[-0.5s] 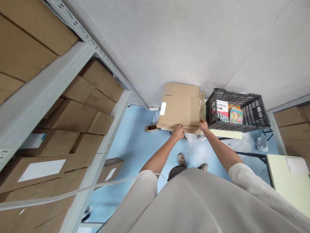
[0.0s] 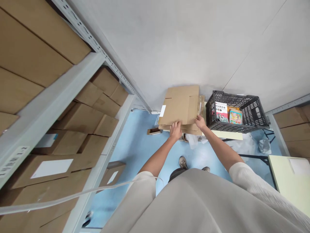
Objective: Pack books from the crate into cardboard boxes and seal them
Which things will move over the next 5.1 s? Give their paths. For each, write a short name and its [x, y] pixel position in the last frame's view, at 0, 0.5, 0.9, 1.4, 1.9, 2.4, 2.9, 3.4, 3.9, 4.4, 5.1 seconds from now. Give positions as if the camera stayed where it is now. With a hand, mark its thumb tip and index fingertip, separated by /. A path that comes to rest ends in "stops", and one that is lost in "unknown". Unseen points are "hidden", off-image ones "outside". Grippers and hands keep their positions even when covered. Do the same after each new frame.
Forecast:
brown cardboard box with white labels: [180, 106] [182, 98] [212, 105] [277, 137] outside outside outside outside outside outside outside
left hand: [180, 130]/[181, 122] [180, 125]/[180, 116] [200, 132]/[205, 120] [245, 157]/[251, 148] [283, 182]/[292, 179] [284, 183]/[294, 191] [291, 185]/[295, 187] [290, 173]/[293, 174] [288, 159]/[291, 159] [289, 158]/[290, 154] [295, 159]/[293, 152]
right hand: [193, 118]/[192, 116] [199, 113]/[197, 109] [230, 123]/[226, 118] [283, 163]/[278, 156] outside outside outside [300, 204]/[299, 203] [292, 197]/[292, 198] [293, 199]/[292, 201] outside

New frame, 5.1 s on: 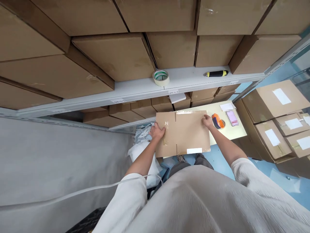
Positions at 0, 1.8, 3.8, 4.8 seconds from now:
brown cardboard box with white labels: [183, 133] [192, 125] [198, 126] [205, 126]
left hand: [165, 127]/[157, 124] [172, 119]/[171, 115] [185, 128]/[176, 116] [193, 124]/[184, 113]
right hand: [202, 120]/[202, 115] [217, 118]/[213, 115] [215, 116]/[212, 108] [223, 114]/[222, 105]

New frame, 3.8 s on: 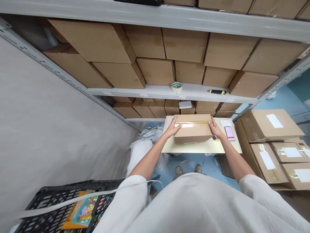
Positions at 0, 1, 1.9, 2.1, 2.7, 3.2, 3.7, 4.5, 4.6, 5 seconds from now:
brown cardboard box with white labels: [193, 127] [200, 129] [198, 129] [195, 127] [197, 130] [198, 128] [197, 130] [197, 133] stops
orange and blue tape dispenser: [215, 138] [215, 138] [215, 138] [215, 138] [215, 138] [215, 138] [215, 138] [215, 138] [215, 138] [218, 130]
left hand: [182, 125]/[179, 116] [190, 125]/[185, 115] [189, 126]/[185, 115] [186, 125]/[183, 114] [187, 128]/[183, 117] [189, 126]/[184, 116] [188, 131]/[184, 119] [196, 139]/[196, 129] stops
right hand: [208, 122]/[208, 116] [216, 122]/[218, 116] [215, 123]/[218, 119] [212, 122]/[215, 118] [213, 123]/[216, 118] [214, 122]/[217, 116] [214, 126]/[217, 120] [211, 127]/[213, 124] [214, 127]/[215, 125] [217, 134]/[218, 134]

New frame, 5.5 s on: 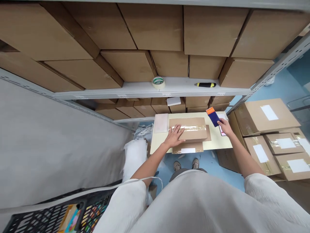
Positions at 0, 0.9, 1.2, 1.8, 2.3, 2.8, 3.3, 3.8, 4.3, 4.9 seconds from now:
orange and blue tape dispenser: [213, 116] [192, 123] [196, 123] [193, 125] [186, 124] [183, 124] [184, 125] [184, 125] [184, 126] [203, 125]
left hand: [185, 140]/[185, 128] [185, 140]/[185, 128] [181, 127]/[182, 124] [183, 123]/[178, 119] [166, 125]/[160, 121] [164, 129]/[158, 127] [170, 132]/[166, 130] [173, 132]/[170, 132] [179, 137]/[175, 122] [180, 137]/[178, 123]
right hand: [216, 121]/[215, 121] [196, 130]/[195, 122] [199, 130]/[197, 123] [194, 130]/[193, 123] [191, 130]/[191, 125] [186, 129]/[188, 123] [187, 130]/[189, 124] [188, 130]/[189, 125] [190, 130]/[190, 125] [210, 128]/[208, 124]

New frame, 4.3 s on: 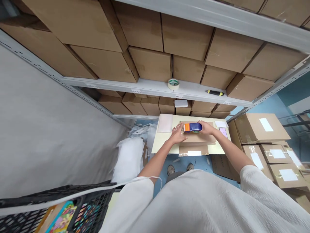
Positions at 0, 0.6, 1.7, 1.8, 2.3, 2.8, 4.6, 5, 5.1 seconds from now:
brown cardboard box with white labels: [195, 138] [198, 136] [199, 134] [199, 134] [199, 135] [197, 135] [194, 129] [194, 129] [195, 126]
orange and blue tape dispenser: [193, 127] [209, 129] [218, 130] [218, 130] [219, 134] [216, 138] stops
left hand: [186, 138]/[183, 123] [186, 138]/[184, 125] [185, 137]/[183, 124] [186, 137]/[183, 124] [186, 138]/[183, 124] [184, 138]/[181, 124] [179, 126]/[175, 121] unknown
right hand: [198, 131]/[197, 127] [215, 132]/[214, 128] [222, 134]/[222, 129] [220, 134]/[220, 129] [219, 134]/[221, 135] [216, 142]/[216, 141] [210, 127]/[209, 125] [214, 124]/[212, 122] [219, 123]/[214, 120]

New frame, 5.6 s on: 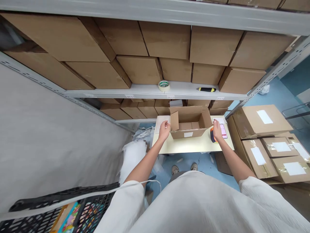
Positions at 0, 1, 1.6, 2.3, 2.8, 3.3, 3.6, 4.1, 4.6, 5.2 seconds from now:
pale pink wrapped book: [161, 123] [161, 123] [161, 123] [160, 124] [161, 124] [153, 116] [145, 109] [187, 119] [187, 123] [187, 123]
left hand: [169, 123]/[168, 121] [179, 139]/[174, 123] [178, 141]/[175, 123] [158, 126]/[155, 125] [162, 128]/[156, 126] unknown
right hand: [214, 121]/[212, 118] [198, 133]/[195, 117] [197, 128]/[198, 113] [197, 130]/[199, 114] [197, 129]/[200, 114] [197, 127]/[199, 113] [198, 126]/[200, 112] [206, 122]/[204, 116] [216, 114]/[215, 110] [202, 118]/[206, 109]

